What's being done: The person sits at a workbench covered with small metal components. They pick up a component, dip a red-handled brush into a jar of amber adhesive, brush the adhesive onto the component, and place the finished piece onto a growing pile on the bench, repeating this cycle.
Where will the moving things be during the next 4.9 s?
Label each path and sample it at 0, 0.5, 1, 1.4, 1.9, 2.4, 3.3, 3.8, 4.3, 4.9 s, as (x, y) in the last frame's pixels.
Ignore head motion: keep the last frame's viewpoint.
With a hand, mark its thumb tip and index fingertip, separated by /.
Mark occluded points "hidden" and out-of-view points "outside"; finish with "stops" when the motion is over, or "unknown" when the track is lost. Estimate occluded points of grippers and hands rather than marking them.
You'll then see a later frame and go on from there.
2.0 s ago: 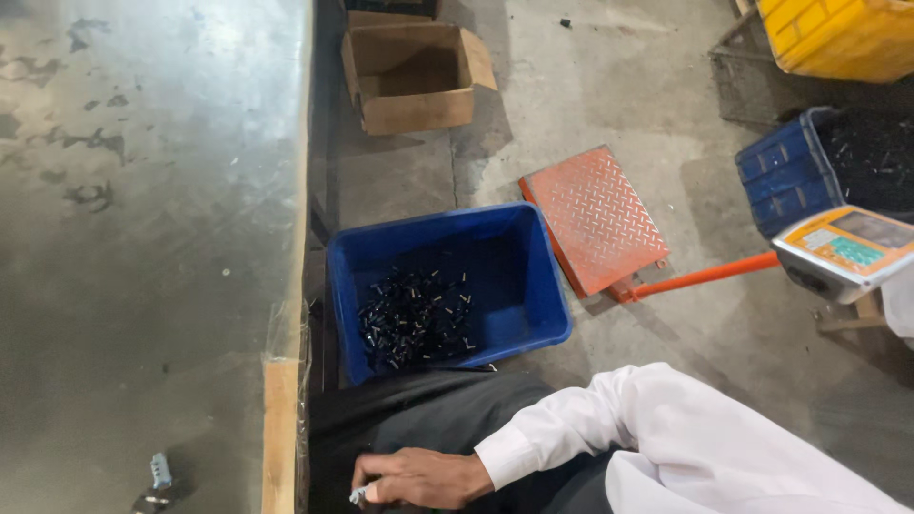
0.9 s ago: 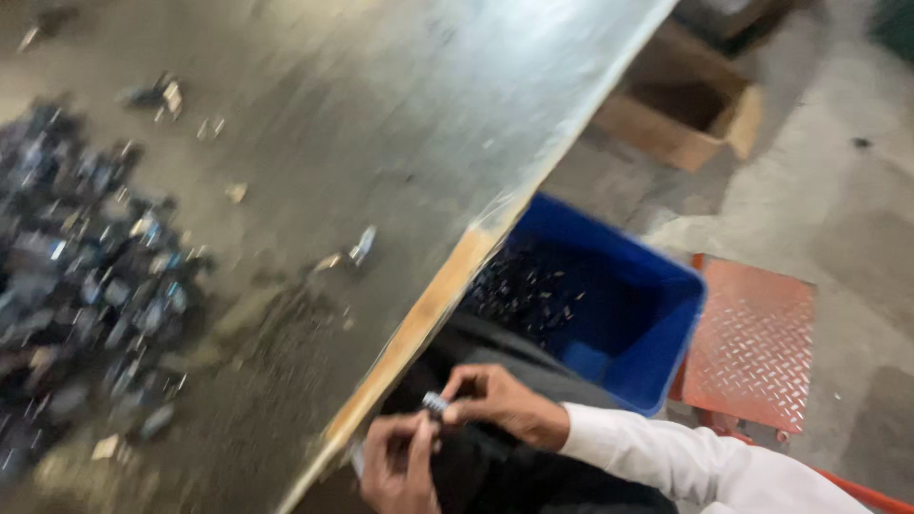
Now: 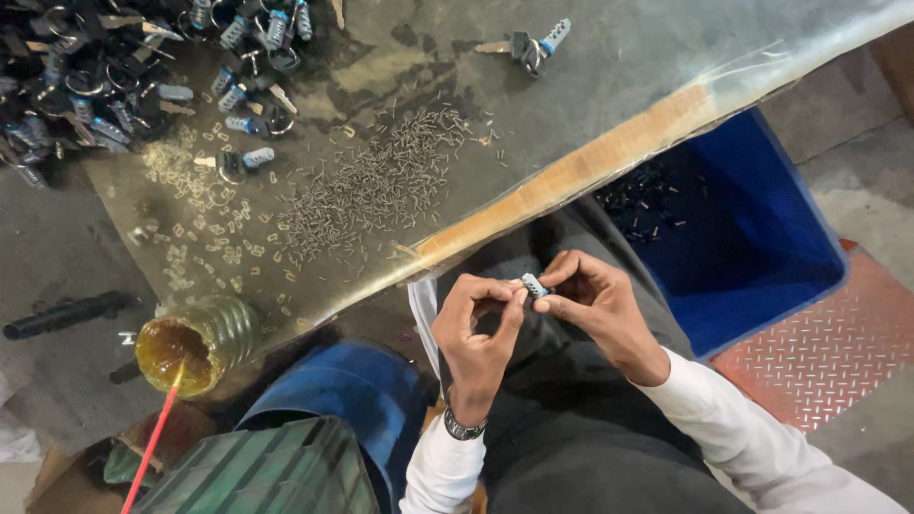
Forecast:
red-handled brush: (154, 437) (154, 437) (154, 437) (154, 437) (133, 443) (342, 358) (427, 317) (126, 499) (132, 436) (132, 436)
lock cylinder with keys: (536, 287) (532, 287) (532, 290) (534, 305) (491, 326) (488, 300) (523, 286) (600, 220) hidden hidden
lock cylinder with keys: (243, 163) (243, 163) (243, 163) (243, 163) (243, 163) (243, 163) (243, 163) (243, 163) (243, 163) (463, 277)
left hand: (520, 293)/(506, 292) (516, 295)/(502, 293) (517, 297)/(505, 298) (507, 317)/(494, 313) (143, 444)/(121, 447) (298, 385)/(314, 369) (393, 331)/(399, 323) outside/(113, 502) (281, 226)/(270, 206) (443, 284)/(412, 268)
right hand: (539, 304)/(546, 288) (538, 305)/(546, 287) (540, 307)/(546, 289) (543, 323)/(548, 305) (504, 338)/(500, 322) (499, 316)/(500, 301) (530, 303)/(534, 287) (601, 238)/(612, 228) (608, 199)/(629, 184) (527, 307)/(517, 288)

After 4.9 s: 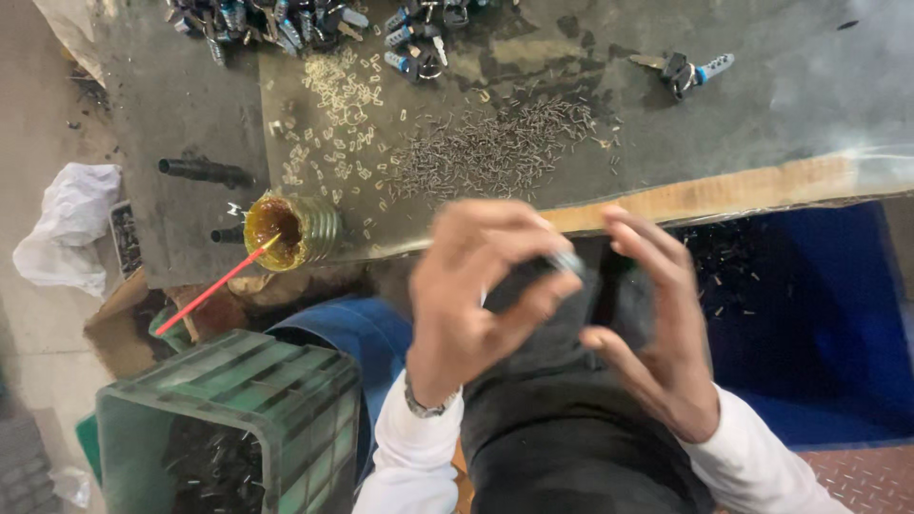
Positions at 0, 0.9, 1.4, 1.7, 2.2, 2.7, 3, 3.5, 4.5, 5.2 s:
red-handled brush: (217, 286) (217, 286) (217, 286) (217, 286) (217, 286) (217, 286) (217, 286) (217, 286) (442, 292) (455, 295)
lock cylinder with keys: (561, 263) (601, 301) (607, 308) (599, 310) (603, 308) (598, 306) (598, 308) (576, 328) (559, 290) (565, 288)
left hand: (543, 260)/(523, 234) (542, 255)/(542, 244) (572, 305)/(572, 292) (574, 305)/(573, 295) (582, 302)/(580, 293) (582, 303)/(579, 291) (584, 307)/(578, 292) (323, 302)/(303, 292) (389, 299)/(403, 292) (409, 300)/(423, 294)
right hand: (603, 320)/(599, 298) (607, 315)/(588, 294) (622, 308)/(599, 310) (598, 324)/(600, 309) (624, 304)/(587, 314) (613, 302)/(583, 314) (607, 309)/(589, 311) (576, 324)/(554, 317) (569, 298)/(561, 285) (576, 300)/(569, 289)

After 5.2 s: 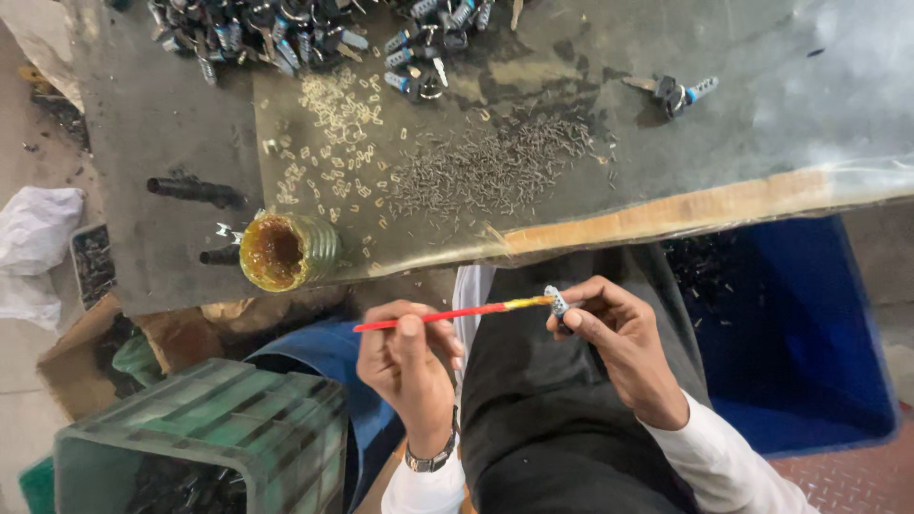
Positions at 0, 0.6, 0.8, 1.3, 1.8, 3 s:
red-handled brush: (454, 314) (157, 418) (210, 310) (202, 276) stops
lock cylinder with keys: (558, 306) (650, 280) hidden hidden hidden hidden
lock cylinder with keys: (680, 94) (680, 94) (680, 94) (680, 94) (693, 240) (601, 288)
left hand: (407, 320)/(421, 314) (135, 441)/(148, 422) (180, 353)/(146, 362) (593, 159)/(592, 139) (720, 247)/(716, 214) (552, 283)/(552, 278)
right hand: (571, 317)/(564, 306) (655, 288)/(656, 272) (709, 260)/(720, 249) (683, 274)/(702, 246) (684, 326)/(735, 280) (609, 298)/(588, 297)

